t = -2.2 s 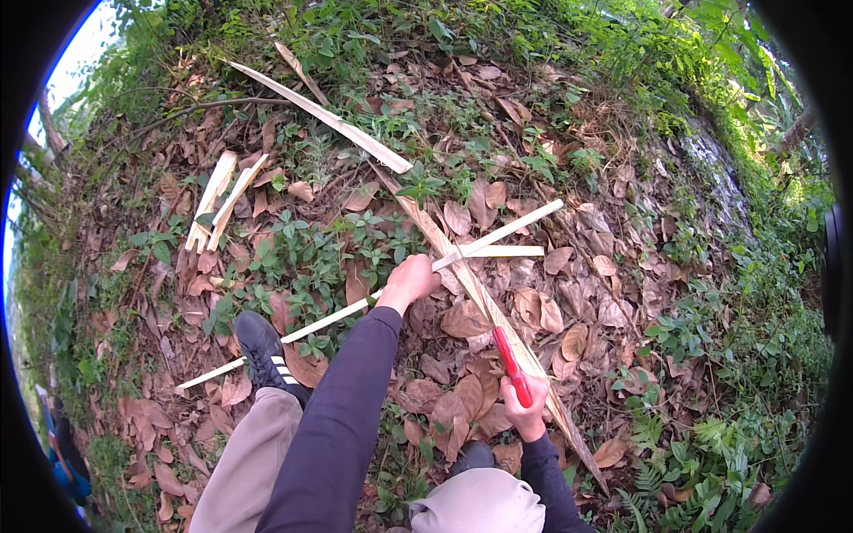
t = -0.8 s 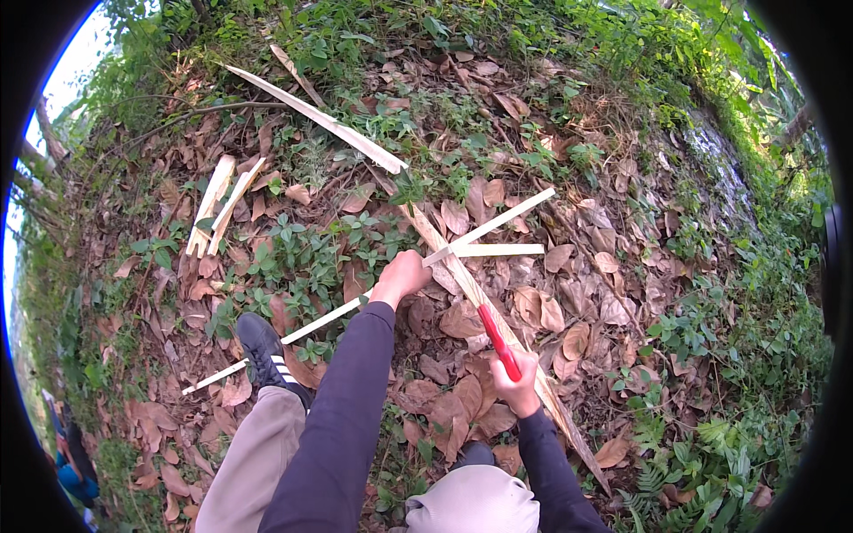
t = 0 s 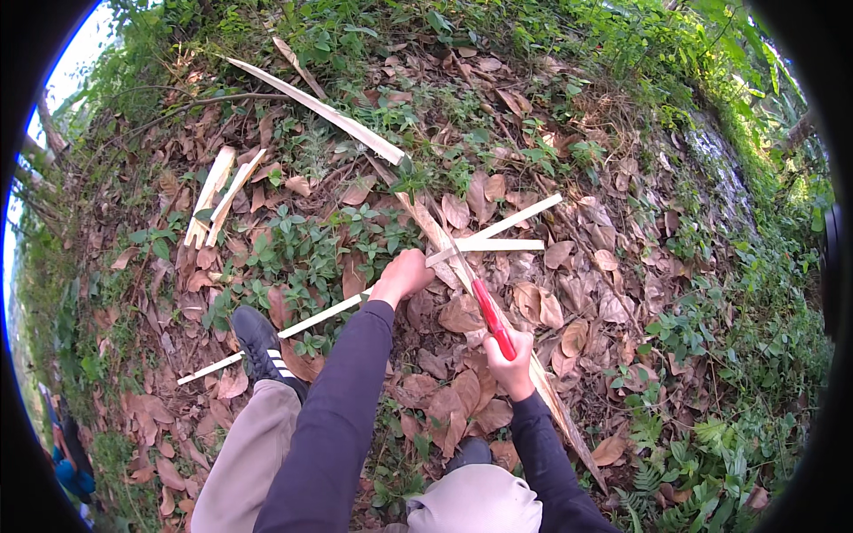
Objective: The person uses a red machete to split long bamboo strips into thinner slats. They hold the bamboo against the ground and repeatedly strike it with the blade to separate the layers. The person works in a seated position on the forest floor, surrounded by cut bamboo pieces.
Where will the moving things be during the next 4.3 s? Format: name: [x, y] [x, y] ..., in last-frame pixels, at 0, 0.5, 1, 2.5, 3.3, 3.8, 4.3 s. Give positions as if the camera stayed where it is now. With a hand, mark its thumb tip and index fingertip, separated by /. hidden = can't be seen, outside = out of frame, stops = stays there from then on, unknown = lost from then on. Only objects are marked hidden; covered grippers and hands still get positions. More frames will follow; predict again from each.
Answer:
red-handled hand saw: [477, 284] [489, 326] [499, 336] [493, 355] [495, 356] [508, 354] [511, 337]
long thin bamboo strip: [376, 290] [375, 288] [378, 287] [382, 283] [383, 282] [390, 282] [390, 278]
left hand: [426, 271]/[422, 270] [425, 271]/[420, 268] [428, 269]/[422, 266] [427, 270]/[424, 266] [429, 268]/[426, 266] [444, 252]/[429, 270] [435, 245]/[427, 264]
right hand: [493, 342]/[498, 351] [498, 370]/[505, 381] [502, 378]/[507, 388] [495, 411]/[495, 415] [498, 410]/[499, 413] [511, 404]/[513, 412] [514, 387]/[516, 395]

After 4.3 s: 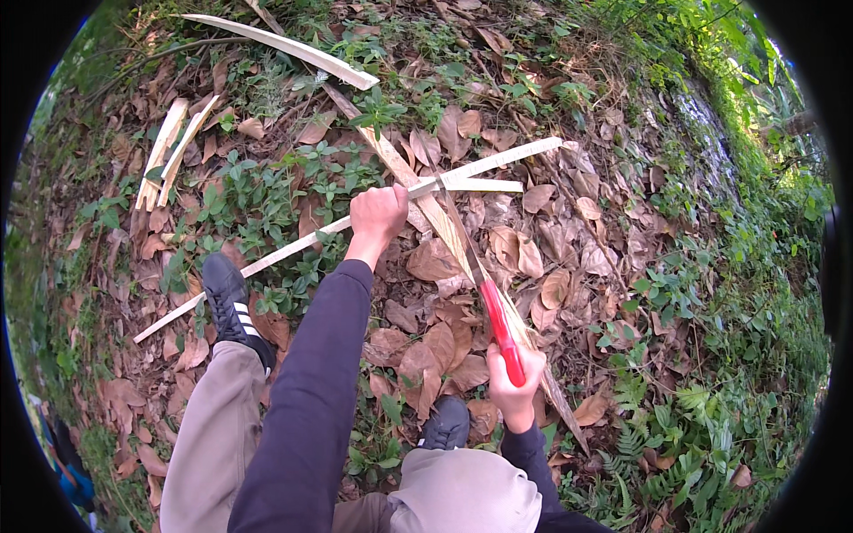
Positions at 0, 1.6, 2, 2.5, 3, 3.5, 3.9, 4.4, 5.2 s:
red-handled hand saw: [486, 285] [475, 283] [489, 298] [465, 257] [460, 263] [464, 270] [471, 274] [497, 285] [495, 293]
long thin bamboo strip: [349, 223] [343, 223] [342, 220] [336, 232] [336, 230] [332, 231] [336, 233] [337, 227] [334, 226]
left hand: [398, 184]/[390, 205] [397, 187]/[387, 204] [394, 181]/[384, 199] [401, 194]/[390, 209] [400, 186]/[388, 191] [414, 196]/[393, 195] [418, 199]/[401, 203] [419, 202]/[394, 196] [412, 189]/[399, 208]
right hand: [492, 343]/[495, 353] [481, 341]/[488, 352] [497, 356]/[504, 370] [472, 326]/[483, 343] [461, 322]/[456, 338] [463, 318]/[469, 337] [478, 337]/[489, 349] [508, 345]/[508, 341] [498, 352]/[497, 362]

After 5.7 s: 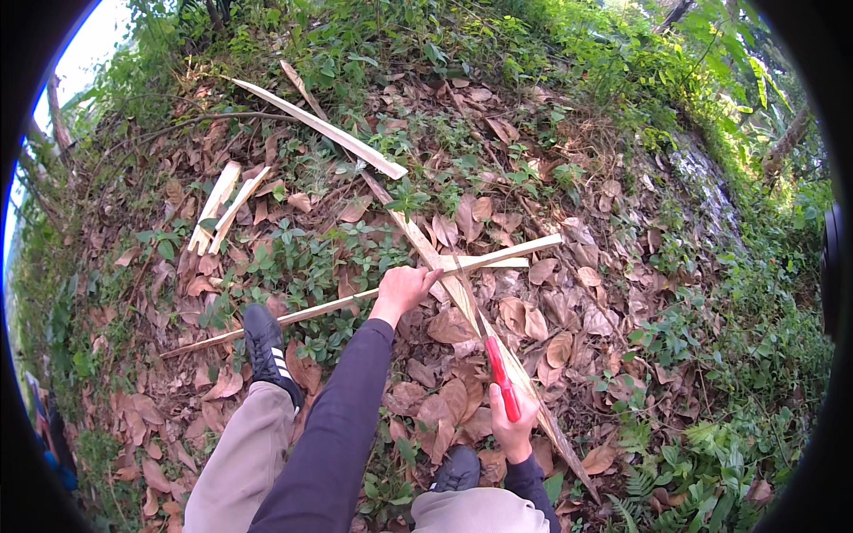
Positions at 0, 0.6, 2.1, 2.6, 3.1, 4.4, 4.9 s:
red-handled hand saw: [490, 340] [482, 335] [481, 328] [475, 306] [480, 315] [466, 287] [484, 306]
right hand: [491, 386]/[499, 402] [485, 380]/[494, 396] [485, 375]/[493, 392] [478, 359]/[484, 370] [486, 369]/[492, 382] [473, 340]/[480, 352] [486, 357]/[493, 371]

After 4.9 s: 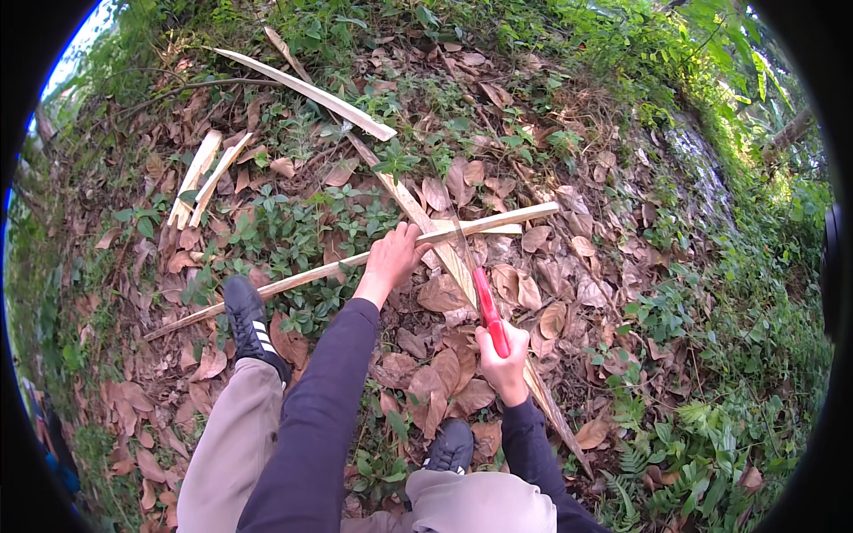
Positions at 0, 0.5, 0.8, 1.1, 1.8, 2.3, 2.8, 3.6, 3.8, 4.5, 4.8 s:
red-handled hand saw: [478, 272] [474, 281] [470, 276] [478, 280] [473, 294] [464, 281] [475, 298] [457, 260] [475, 291] [458, 286] [456, 255]
left hand: [428, 240]/[411, 235] [428, 241]/[411, 243] [427, 240]/[410, 242] [429, 237]/[413, 237] [427, 233]/[409, 246] [415, 227]/[406, 244] stops
right hand: [481, 326]/[488, 341] [478, 338]/[483, 349] [475, 334]/[481, 346] [486, 338]/[493, 351] [478, 355]/[485, 367] [472, 339]/[478, 349] [480, 349]/[485, 359] [465, 317]/[469, 324] [479, 344]/[482, 353] [463, 339]/[468, 349] [466, 307]/[472, 320]

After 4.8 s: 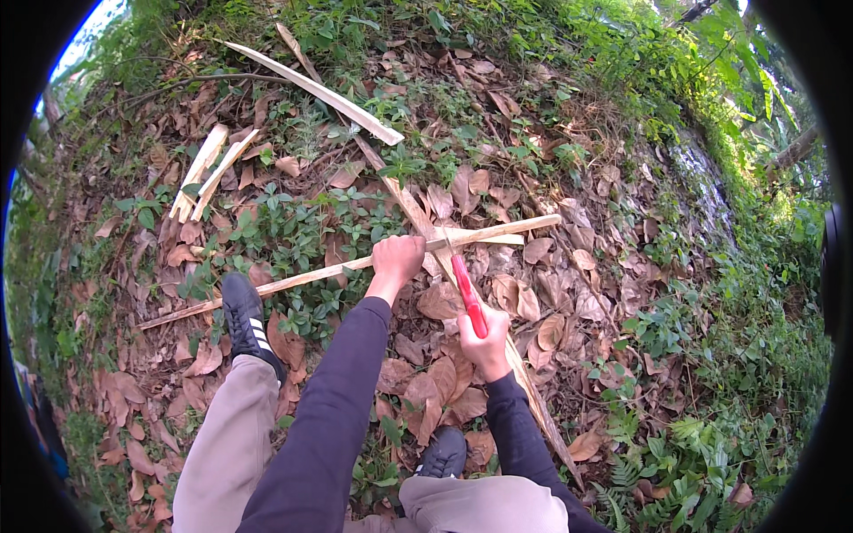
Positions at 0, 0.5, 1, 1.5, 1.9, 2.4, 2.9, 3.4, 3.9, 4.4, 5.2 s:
red-handled hand saw: [457, 260] [455, 245] [456, 268] [460, 295] [453, 274] [458, 293] [464, 329] [472, 312] [468, 306] [466, 283] [461, 315]
right hand: [464, 313]/[469, 326] [457, 297]/[463, 311] [461, 325]/[468, 337] [460, 354]/[461, 363] [454, 334]/[458, 343] [454, 350]/[461, 362] [459, 385]/[463, 390] [468, 370]/[471, 378] [466, 363]/[471, 376] [463, 340]/[467, 352] [459, 364]/[465, 380]

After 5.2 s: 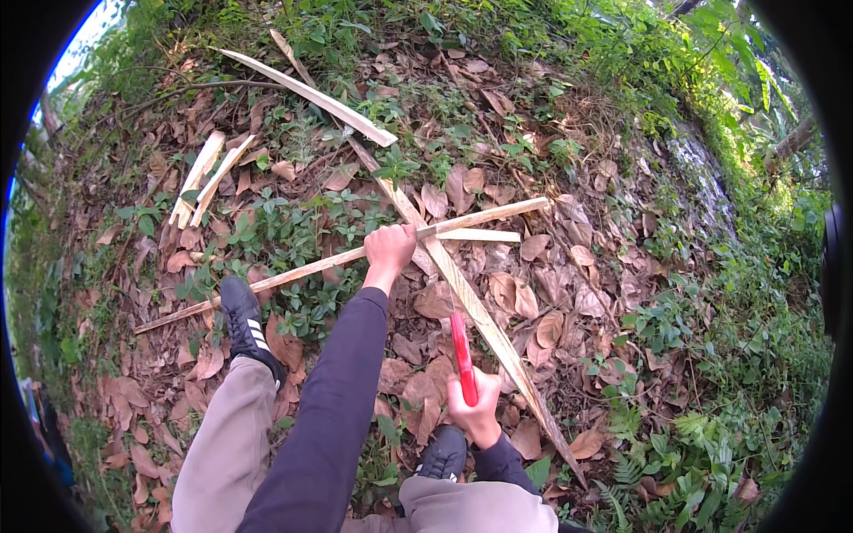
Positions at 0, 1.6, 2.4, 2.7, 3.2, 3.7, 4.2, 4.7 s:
red-handled hand saw: [456, 317] [455, 280] [475, 313] [466, 316] [482, 327] [475, 327] [465, 282] [462, 261]
left hand: [407, 224]/[398, 240] [410, 234]/[403, 251] [410, 237]/[397, 253] [408, 238]/[397, 252] [409, 238]/[402, 252] [409, 239]/[401, 254] [410, 241]/[401, 256] [404, 235]/[395, 251]
right hand: [454, 366]/[461, 381] [449, 337]/[454, 351] [467, 368]/[476, 384] [457, 376]/[470, 394] [472, 377]/[479, 391] [467, 381]/[476, 395] [463, 341]/[472, 358] [462, 320]/[469, 334]

